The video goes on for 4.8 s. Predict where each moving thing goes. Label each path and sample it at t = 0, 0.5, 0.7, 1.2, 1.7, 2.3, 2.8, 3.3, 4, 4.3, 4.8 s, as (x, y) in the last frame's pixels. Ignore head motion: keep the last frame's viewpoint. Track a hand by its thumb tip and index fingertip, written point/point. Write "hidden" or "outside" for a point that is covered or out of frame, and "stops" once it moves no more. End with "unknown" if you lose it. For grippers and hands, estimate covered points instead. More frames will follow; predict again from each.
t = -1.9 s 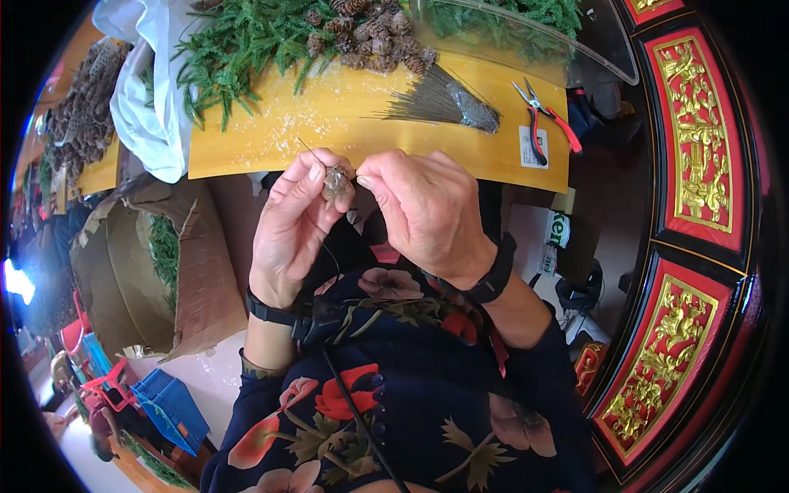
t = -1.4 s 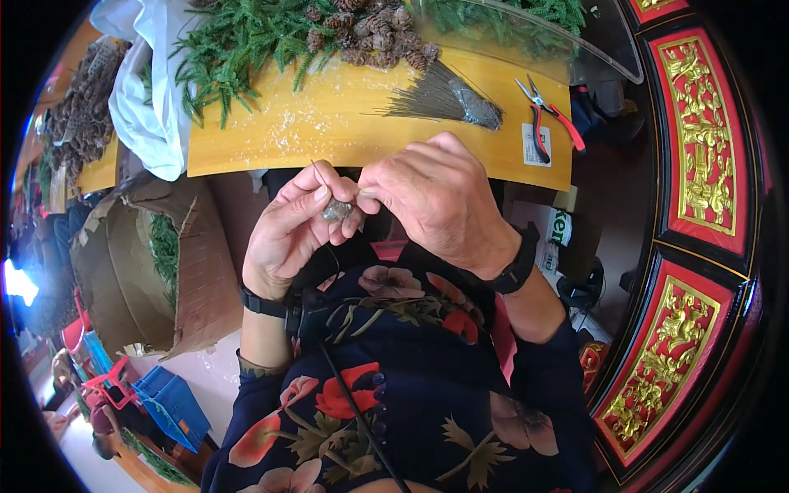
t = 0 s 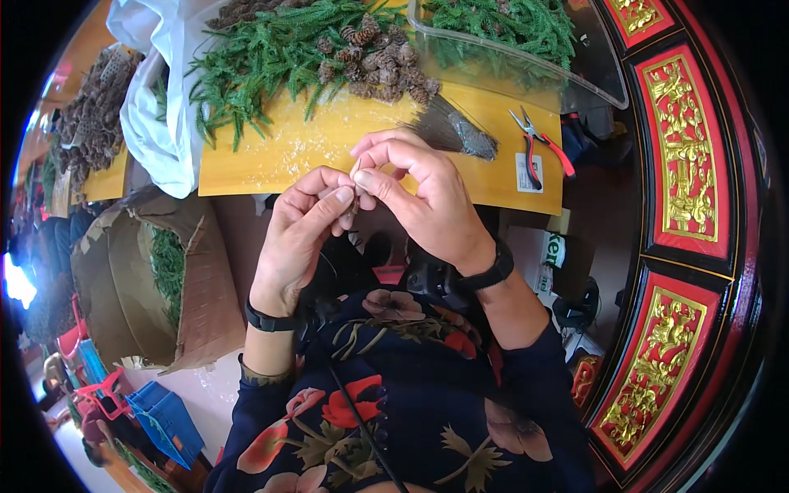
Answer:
small brown pine cone: (348, 207) (343, 204) (346, 204) (345, 221) (344, 216) (355, 236) (342, 218) (339, 220) (356, 215) (363, 213) (352, 220)
thin metal wire: (336, 164) (339, 169) (344, 168) (337, 185) (339, 182) (346, 181) (351, 180) hidden hidden hidden hidden
left hand: (345, 189)/(355, 189) (321, 190)/(345, 180) (327, 194)/(348, 180) (334, 200)/(349, 202) (326, 198)/(349, 197) (345, 214)/(361, 218) (333, 196)/(336, 174) (333, 196)/(333, 178) (356, 202)/(365, 209) (356, 208)/(366, 212) (351, 208)/(368, 218)
right hand: (362, 181)/(362, 169) (371, 193)/(372, 185) (370, 196)/(371, 190) (380, 192)/(382, 191) (375, 201)/(380, 198) (354, 202)/(353, 208) (384, 173)/(371, 166) (353, 189)/(347, 193) (378, 199)/(374, 190) (378, 201)/(368, 192) (375, 206)/(365, 199)

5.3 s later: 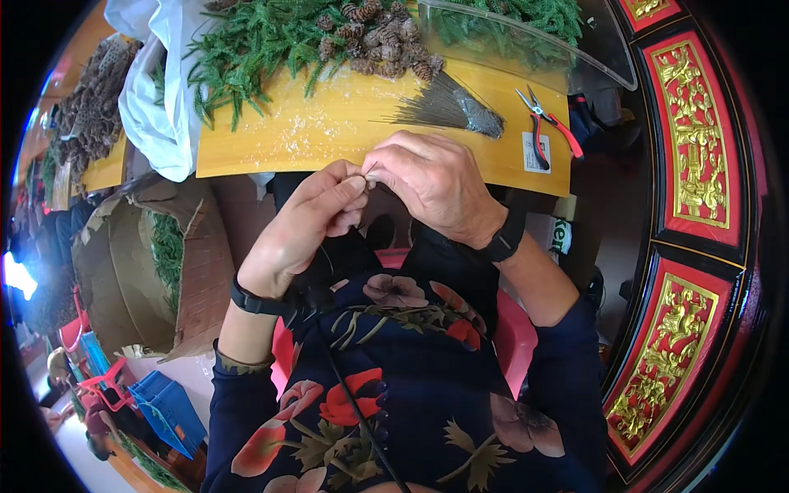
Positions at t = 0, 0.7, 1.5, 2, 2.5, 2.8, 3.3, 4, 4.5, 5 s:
small brown pine cone: (354, 187) (355, 175) (351, 167) (380, 175) (378, 176) (376, 176) (367, 164) (383, 166) (362, 182) (358, 197)
thin metal wire: hidden (374, 167) hidden hidden hidden hidden (376, 125) (390, 133) hidden hidden
green artificial pine sprig: hidden hidden hidden (229, 92) (243, 79) (245, 86) (305, 105) (329, 135) (335, 136) (334, 145)
left hand: (361, 180)/(367, 187) (369, 177)/(372, 178) (367, 169)/(359, 156) (385, 180)/(360, 146) (240, 88)/(222, 91) (242, 85)/(251, 78) (295, 114)/(290, 99) (306, 128)/(303, 123) (316, 141)/(326, 130) (303, 151)/(324, 143)
right hand: (378, 176)/(380, 171) (400, 148)/(378, 126) (376, 160)/(376, 149) (401, 154)/(395, 153) (401, 160)/(395, 161) (399, 157)/(393, 158) (387, 138)/(382, 131) (399, 146)/(394, 141) (369, 159)/(377, 157) (364, 174)/(374, 168)

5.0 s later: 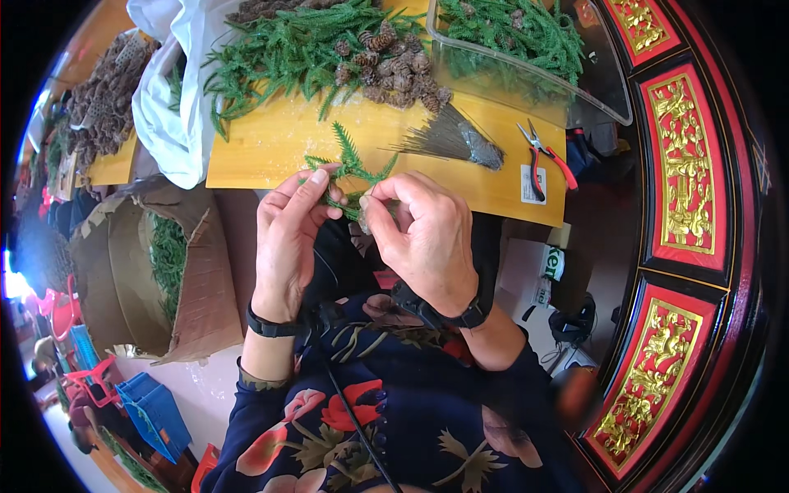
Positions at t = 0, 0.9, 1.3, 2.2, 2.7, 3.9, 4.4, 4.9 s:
small brown pine cone: (366, 222) (364, 223) (361, 220) hidden hidden hidden (353, 249) (340, 256)
green artificial pine sprig: (349, 173) (349, 177) (332, 174) (323, 170) (329, 175) (343, 192) (361, 223) (362, 241)
left hand: (317, 174)/(336, 168) (322, 182)/(321, 175) (324, 184)/(301, 166) (313, 186)/(317, 171) (299, 179)/(320, 175) (341, 201)/(338, 189) (347, 221)/(354, 209) (350, 233)/(357, 224)
right hand: (373, 200)/(383, 196) (372, 203)/(381, 200) (371, 200)/(380, 200) (354, 196)/(363, 191) (353, 197)/(362, 192) (352, 223)/(349, 221) (368, 204)/(363, 197) (366, 219)/(357, 209)

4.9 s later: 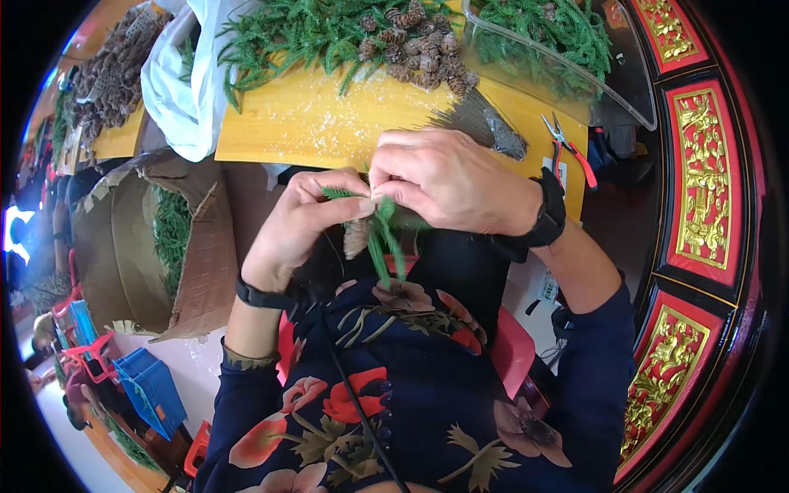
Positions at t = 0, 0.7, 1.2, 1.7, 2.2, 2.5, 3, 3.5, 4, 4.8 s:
small brown pine cone: (356, 237) (333, 239) (343, 232) (353, 225) (362, 219) (363, 220) (356, 223) (336, 256) (329, 255) hidden
green artificial pine sprig: (385, 222) (368, 243) (401, 211) (384, 200) (367, 189) (367, 194) (366, 195) (376, 242) (370, 236) (365, 178)
red and black needle-nose pliers: (563, 148) (563, 148) (563, 148) (560, 144) (557, 141) (564, 157) (555, 169) (418, 201) (406, 196) (410, 175)
left hand: (368, 212)/(376, 203) (365, 208)/(375, 201) (397, 190)/(397, 184) (408, 211)/(411, 203) (367, 186)/(363, 179) (365, 182)/(366, 180) (358, 182)/(362, 176) (346, 217)/(357, 210) (341, 217)/(350, 207) (361, 173)/(358, 165)
right hand: (386, 198)/(377, 188) (408, 205)/(382, 200) (422, 179)/(416, 171) (436, 191)/(432, 185) (535, 145)/(556, 137) (547, 178)/(579, 158) (546, 185)/(562, 170) (441, 206)/(423, 175) (432, 205)/(414, 174) (426, 206)/(428, 198)

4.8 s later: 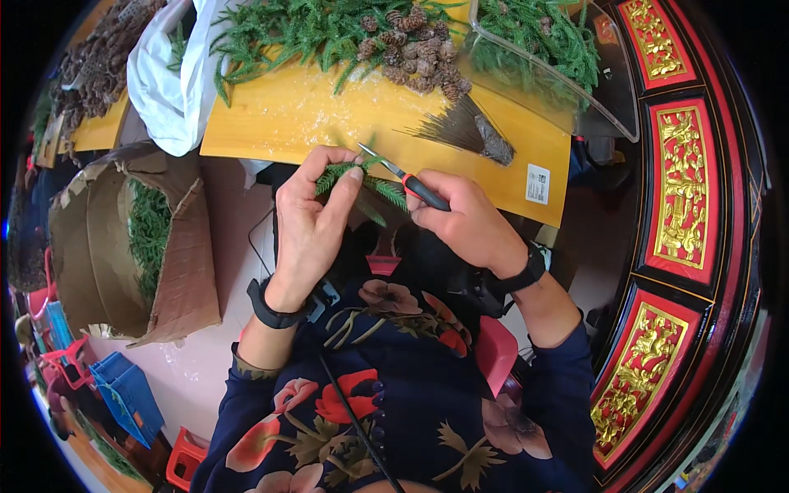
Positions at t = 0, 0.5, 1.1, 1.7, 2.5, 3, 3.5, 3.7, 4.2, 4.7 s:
green artificial pine sprig: (361, 180) (353, 175) (357, 173) (364, 195) (356, 181) (361, 186) (359, 189) (358, 193) (360, 196) (368, 179)
red and black needle-nose pliers: (404, 179) (395, 184) (396, 182) (397, 161) (393, 163) (395, 180) (390, 184) (387, 185) (387, 186) (413, 185)
left hand: (358, 175)/(355, 167) (350, 169)/(349, 165) (353, 171)/(353, 160) (349, 160)/(355, 172) (341, 170)/(347, 155) (348, 176)/(351, 161) (347, 176)/(352, 165) (346, 178)/(353, 169) (349, 187)/(350, 179) (361, 200)/(350, 161)
right hand: (419, 209)/(420, 202) (408, 209)/(414, 195) (413, 209)/(418, 193) (415, 183)/(425, 174) (426, 193)/(421, 167) (426, 211)/(415, 181) (419, 216)/(423, 193) (421, 219)/(425, 196) (415, 216)/(418, 199) (438, 209)/(444, 200)

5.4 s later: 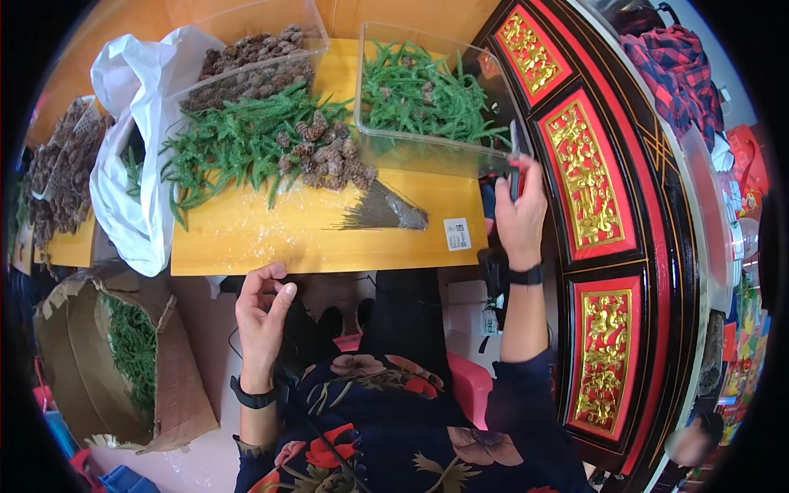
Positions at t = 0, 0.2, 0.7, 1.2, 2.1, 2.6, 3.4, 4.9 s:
red and black needle-nose pliers: (514, 163) (466, 214) (449, 198) (462, 207) stops
small brown pine cone: (285, 164) (285, 164) (285, 164) (286, 188) (291, 237) (306, 264) (305, 268) (295, 266)
thin metal wire: hidden hidden hidden hidden (397, 185) (426, 207) hidden (311, 273)
left hand: (294, 288)/(284, 270) (297, 289)/(288, 272) (295, 278)/(288, 262) (288, 174)/(281, 142) (292, 235)/(287, 227) (308, 266)/(303, 251) (312, 282)/(300, 247) (302, 281)/(291, 254)
right hand: (502, 176)/(526, 154) (460, 231)/(475, 213) (437, 208)/(452, 191) (390, 193)/(395, 191) (410, 189)/(415, 190) (440, 214)/(443, 215) (405, 246)/(402, 240) (328, 278)/(329, 272)

